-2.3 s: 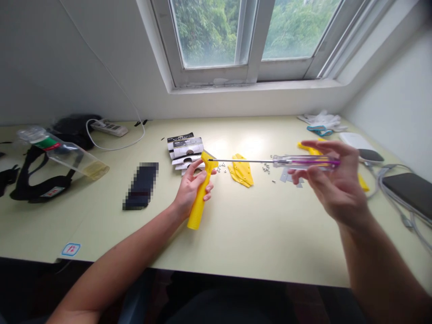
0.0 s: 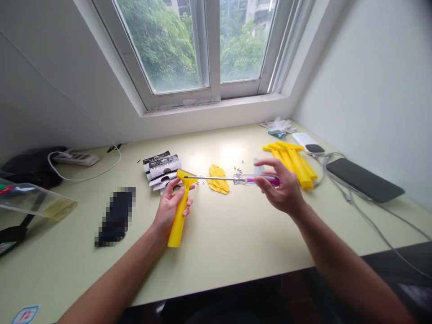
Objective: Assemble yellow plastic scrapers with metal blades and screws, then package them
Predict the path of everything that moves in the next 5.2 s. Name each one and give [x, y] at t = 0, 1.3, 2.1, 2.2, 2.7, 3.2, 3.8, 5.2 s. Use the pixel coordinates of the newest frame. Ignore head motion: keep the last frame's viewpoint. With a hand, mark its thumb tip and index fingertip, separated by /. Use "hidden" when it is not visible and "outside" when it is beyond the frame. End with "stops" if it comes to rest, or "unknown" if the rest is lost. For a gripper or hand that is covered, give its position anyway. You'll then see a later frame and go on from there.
yellow plastic scraper: [180, 210] [141, 195] [136, 195] [133, 195] [129, 184] [173, 197] [180, 197] [214, 143]
screwdriver with clear purple handle: [236, 180] [226, 209] stops
black and white cardboard sleeve: [162, 168] [163, 164] [170, 162] [177, 169] [162, 194] [171, 185] [175, 189] [198, 146]
left hand: [187, 189]/[182, 179] [144, 179]/[136, 181] [134, 178]/[127, 180] [129, 178]/[121, 180] [136, 173]/[136, 175] [163, 180]/[155, 167] [171, 186]/[146, 166] [200, 147]/[195, 147]
right hand: [254, 181]/[257, 161] [171, 166]/[171, 159] [185, 164]/[182, 153] [191, 170]/[186, 156] [181, 199]/[170, 178] [187, 189]/[180, 174] [181, 186]/[182, 170] unknown

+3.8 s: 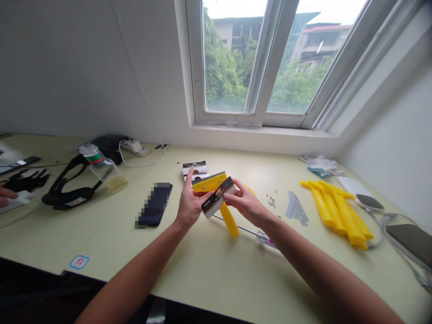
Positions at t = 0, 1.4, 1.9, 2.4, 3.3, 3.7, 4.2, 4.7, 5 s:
yellow plastic scraper: [222, 206] [250, 164] [247, 162] stops
black and white cardboard sleeve: [218, 197] [233, 163] [232, 160] stops
yellow plastic scraper: hidden hidden hidden hidden [230, 229] [236, 233] [229, 241] stops
gray metal blade: hidden hidden hidden hidden [294, 202] [287, 204] [260, 211] [257, 210] [250, 202]
left hand: [216, 193]/[195, 169] [235, 164]/[230, 163] [230, 159]/[225, 161] [220, 198]/[221, 201] [241, 216]/[233, 213] [239, 216]/[246, 220] [240, 222]/[244, 233] [239, 221]/[249, 233] [234, 216]/[249, 222]

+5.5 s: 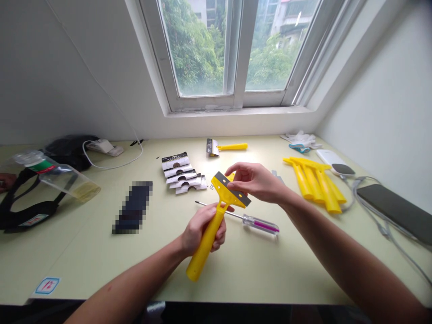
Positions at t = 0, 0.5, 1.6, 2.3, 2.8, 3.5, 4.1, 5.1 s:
yellow plastic scraper: [209, 233] [209, 233] [206, 221] [207, 224] [207, 222] [201, 215] [206, 223] [209, 232]
gray metal blade: [232, 189] [230, 190] [221, 185] [223, 185] [224, 185] [233, 189] [219, 183] [218, 189]
yellow plastic clamp plate: hidden hidden [243, 184] [243, 172] [243, 209] stops
left hand: [215, 209]/[231, 211] [215, 206]/[231, 209] [209, 198]/[223, 200] [211, 200]/[226, 200] [211, 200]/[226, 200] [204, 194]/[217, 192] [210, 199]/[223, 201] [215, 204]/[224, 209]
right hand: [229, 186]/[227, 180] [228, 187]/[227, 187] [242, 182]/[245, 183] [244, 174]/[244, 174] [241, 168]/[241, 175] [237, 192]/[240, 192] [229, 188]/[227, 187] [227, 197]/[226, 196]

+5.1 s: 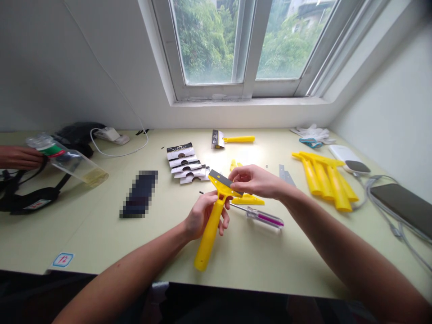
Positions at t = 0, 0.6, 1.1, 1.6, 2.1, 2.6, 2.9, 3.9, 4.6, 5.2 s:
yellow plastic scraper: [213, 221] [203, 223] [204, 229] [205, 229] [205, 230] [201, 226] [200, 225] [187, 204] [194, 226] [195, 225]
gray metal blade: [223, 180] [216, 186] [221, 191] [223, 192] [220, 188] [216, 184] [223, 186] [201, 169] [216, 183] [230, 198]
yellow plastic clamp plate: [248, 201] [247, 200] [243, 170] [232, 182] [221, 196] [219, 192] [220, 190] [199, 174] [221, 194] [224, 197]
left hand: [219, 195]/[228, 200] [217, 183]/[214, 194] [221, 188]/[221, 197] [219, 186]/[223, 200] [220, 187]/[222, 198] [220, 189]/[217, 197] [224, 192]/[222, 196] [202, 174]/[201, 176] [226, 200]/[223, 200] [228, 200]/[227, 200]
right hand: [232, 189]/[231, 187] [249, 200]/[246, 196] [242, 176]/[245, 174] [231, 181]/[227, 178] [221, 193]/[223, 195] [223, 188]/[223, 192] [226, 187]/[228, 193] [214, 203]/[216, 206] [219, 188]/[223, 191] [218, 191]/[219, 191]

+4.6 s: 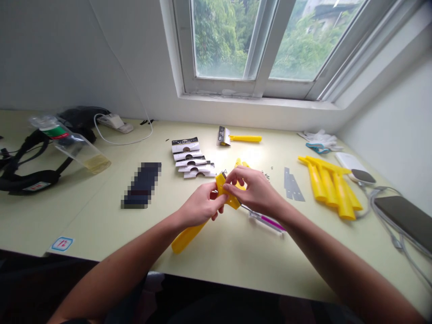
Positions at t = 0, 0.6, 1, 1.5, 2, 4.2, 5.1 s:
screwdriver with clear purple handle: [248, 211] [248, 211] [248, 211] [248, 211] [248, 211] [310, 163] hidden
yellow plastic scraper: [198, 221] [199, 220] [208, 197] [214, 193] [206, 206] [205, 208] [204, 210]
gray metal blade: [223, 181] [237, 197] [242, 187] [238, 187] [222, 166] [217, 166] [217, 171]
yellow plastic clamp plate: [227, 192] [231, 195] [236, 188] [232, 188] [221, 174] [216, 173] [216, 176]
small metal screw: hidden hidden hidden hidden [273, 194] [231, 176] hidden
left hand: [233, 198]/[229, 198] [235, 198]/[233, 198] [228, 204]/[239, 193] [224, 200]/[233, 189] [225, 186]/[220, 179] [220, 184]/[216, 174] [221, 186]/[216, 176]
right hand: [227, 185]/[230, 189] [226, 189]/[226, 189] [232, 178]/[232, 180] [260, 173]/[256, 174] [278, 191]/[277, 196] [351, 135]/[359, 147] unknown

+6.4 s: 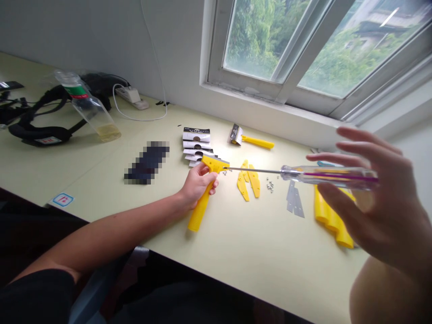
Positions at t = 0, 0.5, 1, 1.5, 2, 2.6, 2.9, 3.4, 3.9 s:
screwdriver with clear purple handle: [297, 174] [291, 170] [287, 170] [287, 172] [283, 168] [280, 165] [283, 161] [283, 169] [283, 177]
yellow plastic scraper: [203, 196] [202, 196] [202, 196] [202, 198] [202, 196] [200, 192] [198, 187] [196, 189] [192, 172]
gray metal blade: [217, 158] [214, 158] [215, 158] [215, 159] [215, 158] [213, 156] [211, 150] [213, 149] [187, 133]
yellow plastic clamp plate: [215, 164] [213, 164] [214, 164] [214, 166] [214, 165] [211, 162] [210, 155] [212, 155] [187, 141]
small metal screw: [223, 168] [220, 167] [220, 168] [221, 169] [219, 167] [217, 165] [216, 159] [220, 157] hidden
left hand: [222, 176]/[217, 170] [220, 175]/[215, 168] [220, 177]/[215, 169] [219, 177]/[216, 168] [220, 177]/[216, 167] [220, 171]/[214, 164] [212, 159]/[210, 158] [209, 165]/[209, 164] [193, 148]/[197, 145]
right hand: [316, 183]/[335, 152] [312, 178]/[332, 151] [308, 175]/[322, 147] [310, 171]/[320, 152] unknown

